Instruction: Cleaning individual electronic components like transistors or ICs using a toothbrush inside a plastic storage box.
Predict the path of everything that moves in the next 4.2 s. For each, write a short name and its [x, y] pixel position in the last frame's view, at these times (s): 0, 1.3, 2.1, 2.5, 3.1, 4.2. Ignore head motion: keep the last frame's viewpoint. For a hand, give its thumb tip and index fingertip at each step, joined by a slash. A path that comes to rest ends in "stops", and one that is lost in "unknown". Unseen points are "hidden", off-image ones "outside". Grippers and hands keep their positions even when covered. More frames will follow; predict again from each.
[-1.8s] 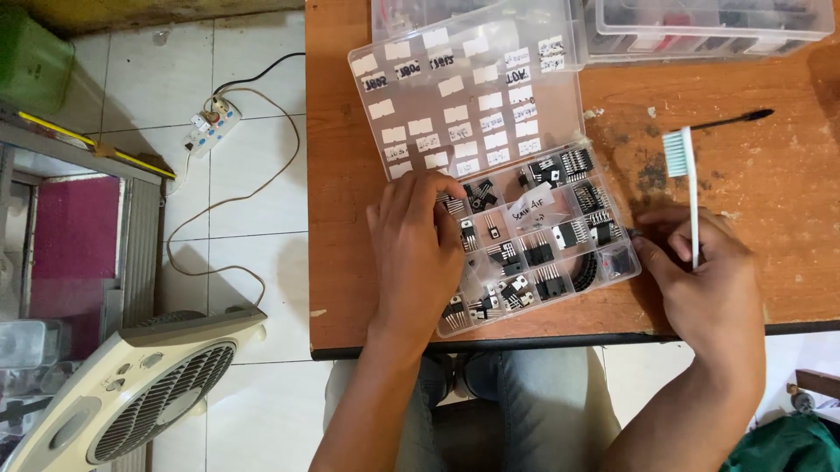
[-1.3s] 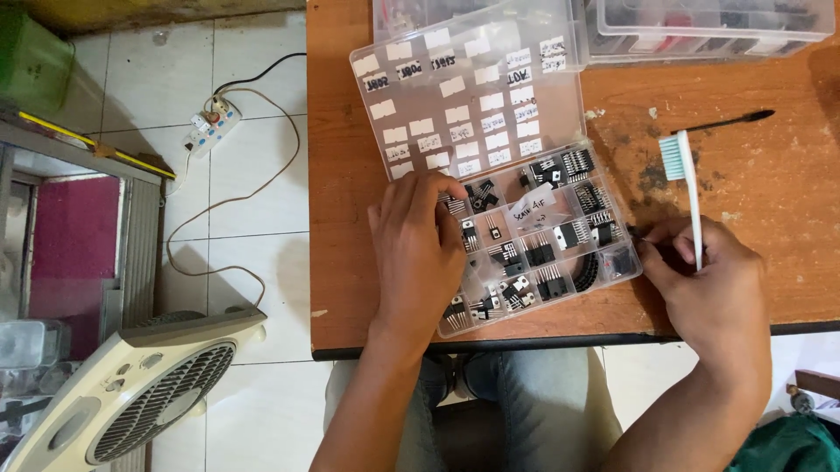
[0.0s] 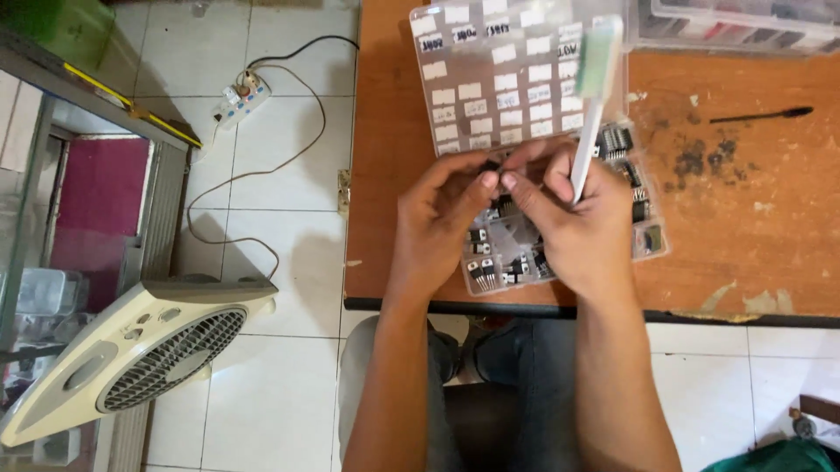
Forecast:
white toothbrush: [589, 125] [633, 138] [585, 188] [526, 195] [551, 202] [528, 213]
small black transistor: [496, 170] [511, 188] [474, 153] hidden hidden [473, 178]
small black transistor: hidden hidden [433, 195] [439, 202] [447, 206] [432, 215]
left hand: [494, 184]/[494, 161] [499, 193]/[496, 191] [464, 167]/[466, 162] [471, 172]/[477, 165] [479, 178]/[488, 167] [462, 181]/[470, 184]
right hand: [512, 185]/[563, 207] [527, 190]/[581, 216] [577, 235]/[605, 196] [542, 238]/[548, 208] [556, 242]/[570, 208] [538, 251]/[549, 216]

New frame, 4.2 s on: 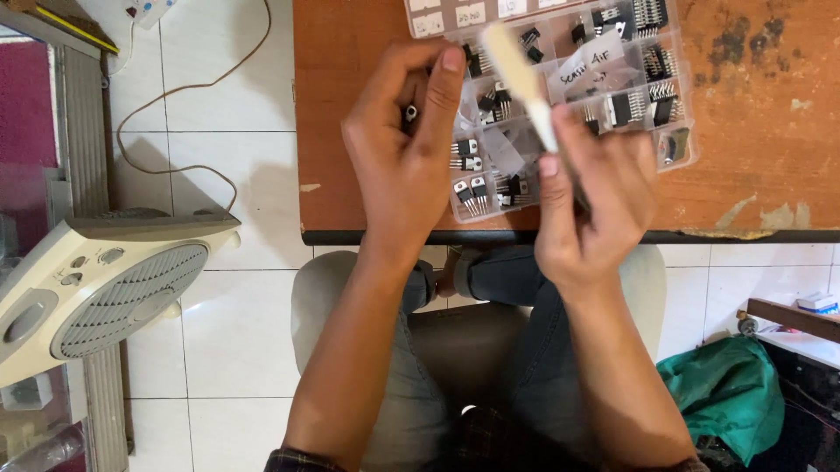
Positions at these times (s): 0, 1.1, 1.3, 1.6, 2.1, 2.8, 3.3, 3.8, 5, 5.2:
white toothbrush: [538, 111] [551, 89] [511, 123] [517, 118] [553, 95] [526, 120] [551, 91] [529, 119] [526, 113] [549, 113]
small black transistor: [411, 114] [408, 103] [407, 108] [407, 108] [407, 110] [408, 110] [413, 108] [408, 104] [396, 103] [398, 103]
left hand: [454, 59]/[463, 66] [450, 57]/[459, 67] [450, 58]/[459, 65] [452, 59]/[461, 68] [452, 63]/[460, 72] [450, 62]/[460, 73] [454, 62]/[461, 67] [459, 62]/[465, 60] [474, 73]/[431, 59] [472, 78]/[419, 78]
right hand: [548, 163]/[565, 115] [557, 141]/[576, 98] [536, 166]/[542, 127] [542, 161]/[548, 126] [562, 152]/[581, 109] [549, 168]/[556, 137] [560, 145]/[579, 106] [550, 167]/[563, 131] [549, 157]/[557, 123] [561, 162]/[581, 123]

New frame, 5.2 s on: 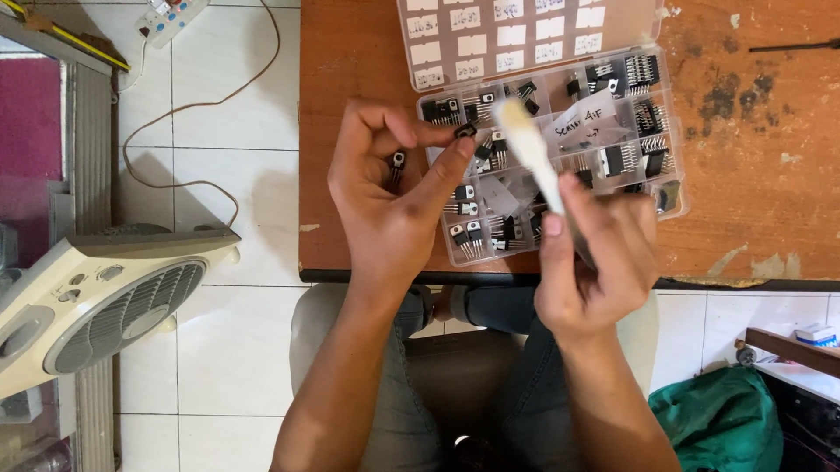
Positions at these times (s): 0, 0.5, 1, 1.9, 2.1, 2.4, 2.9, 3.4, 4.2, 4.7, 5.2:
white toothbrush: [542, 170] [521, 165] [543, 160] [541, 150] [518, 162] [514, 169] [536, 151] [524, 158] [539, 148] [544, 152] [534, 161]
small black transistor: [465, 131] [466, 138] [458, 132] [457, 129] [457, 128] [456, 129] [453, 131] [455, 132] [454, 133] [448, 128] [443, 133]
small black transistor: [396, 164] [396, 166] [393, 174] [394, 176] [394, 177] [394, 178] hidden hidden [393, 179] [398, 151] [405, 142]
left hand: [468, 142]/[416, 142] [465, 145]/[413, 164] [456, 140]/[403, 166] [453, 140]/[399, 166] [454, 140]/[403, 166] [452, 140]/[402, 169] [452, 142]/[396, 173] [454, 142]/[398, 173] [452, 141]/[401, 167] [448, 136]/[450, 121] [461, 132]/[437, 124]
right hand: [553, 217]/[573, 182] [539, 210]/[550, 177] [551, 211]/[571, 174] [547, 201]/[566, 163] [536, 212]/[544, 180] [537, 214]/[541, 180] [550, 204]/[562, 164] [548, 206]/[552, 168] [549, 199]/[566, 164] [555, 204]/[572, 165] [552, 211]/[562, 174]

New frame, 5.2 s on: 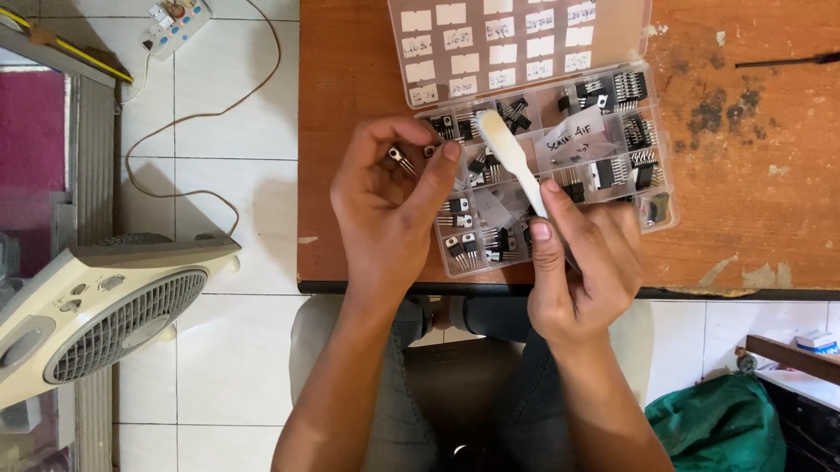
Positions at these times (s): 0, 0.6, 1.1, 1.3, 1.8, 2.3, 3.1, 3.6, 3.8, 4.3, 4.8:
white toothbrush: [525, 176] [521, 176] [521, 175] [522, 175] [523, 175] [539, 163] [513, 181] [509, 181] [560, 169] [568, 200] [518, 186]
small black transistor: [436, 149] [438, 145] [436, 145] [436, 144] [434, 144] hidden hidden hidden [485, 163] [541, 206] [471, 152]
left hand: [453, 149]/[430, 141] [459, 148]/[438, 136] [428, 141]/[454, 127] [434, 139]/[452, 133] [455, 143]/[451, 132] [453, 152]/[424, 157] [430, 140]/[397, 161] [452, 150]/[417, 167] [479, 167]/[451, 182] [530, 206]/[536, 197] [457, 153]/[460, 150]
right hand: [543, 224]/[552, 188] [541, 223]/[550, 187] [541, 223]/[551, 187] [541, 223]/[551, 187] [541, 224]/[551, 188] [549, 214]/[565, 177] [533, 224]/[540, 189] [527, 221]/[533, 193] [564, 217]/[588, 180] [548, 213]/[551, 194] [539, 226]/[536, 185]

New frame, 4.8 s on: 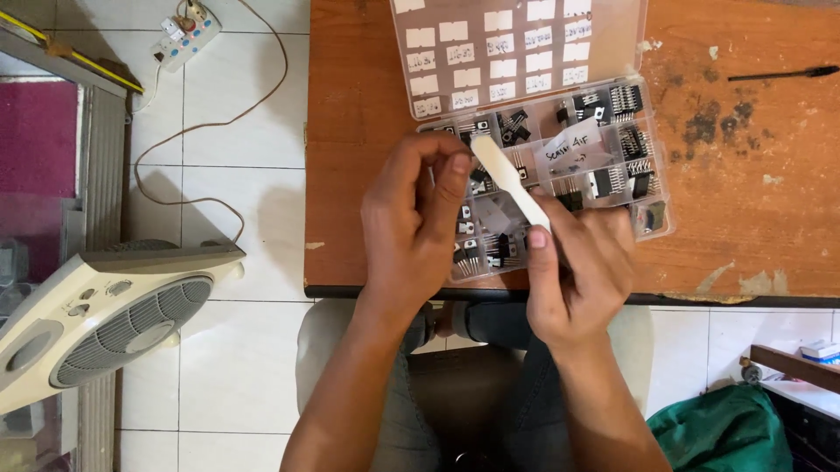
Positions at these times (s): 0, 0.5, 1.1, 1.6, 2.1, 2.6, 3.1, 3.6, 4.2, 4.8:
white toothbrush: [518, 194] [534, 181] [513, 188] [548, 221] [619, 236] [553, 205] [523, 200] [525, 184] [520, 193] [609, 191]
small black transistor: [472, 161] [481, 164] hidden hidden [551, 220] [482, 172] [465, 170] [437, 150] [458, 149] hidden
left hand: [459, 162]/[462, 159] [468, 163]/[468, 163] [470, 165]/[469, 158] [514, 211]/[487, 232] [545, 231]/[549, 209] [478, 182]/[480, 180] [457, 175]/[464, 180] [422, 159]/[435, 163] [454, 155]/[458, 157] [505, 142]/[495, 141]
right hand: [538, 232]/[536, 193] [547, 222]/[545, 188] [530, 224]/[529, 193] [534, 222]/[540, 201] [563, 221]/[576, 215] [566, 243]/[546, 203] [535, 232]/[533, 202] [540, 218]/[539, 193] [533, 223]/[534, 194] [599, 228]/[596, 189]

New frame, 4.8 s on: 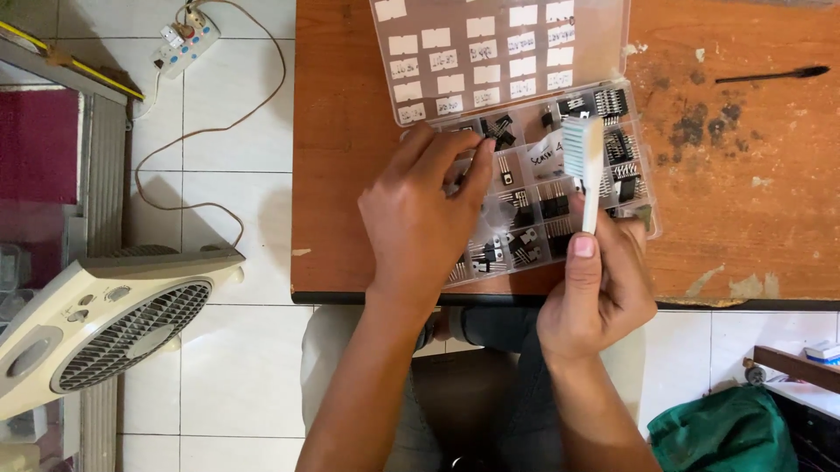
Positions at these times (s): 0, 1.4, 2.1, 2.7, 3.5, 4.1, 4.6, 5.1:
white toothbrush: [591, 197] [550, 190] [517, 194] [508, 196] [522, 183] [522, 186] [520, 187] [563, 175]
small black transistor: hidden hidden [461, 151] [454, 152] [444, 154] [447, 157] [447, 154] [431, 127]
left hand: [488, 148]/[478, 148] [450, 167]/[431, 127] [457, 167]/[433, 143] [450, 168]/[445, 140] [435, 164]/[413, 158] [442, 166]/[413, 170] [441, 161]/[411, 166] [421, 134]/[406, 145]
right hand: [581, 234]/[579, 194] [555, 234]/[554, 205] [528, 236]/[531, 208] [520, 232]/[525, 204] [532, 227]/[536, 194] [530, 230]/[537, 199] [536, 232]/[536, 199] [562, 223]/[564, 200]

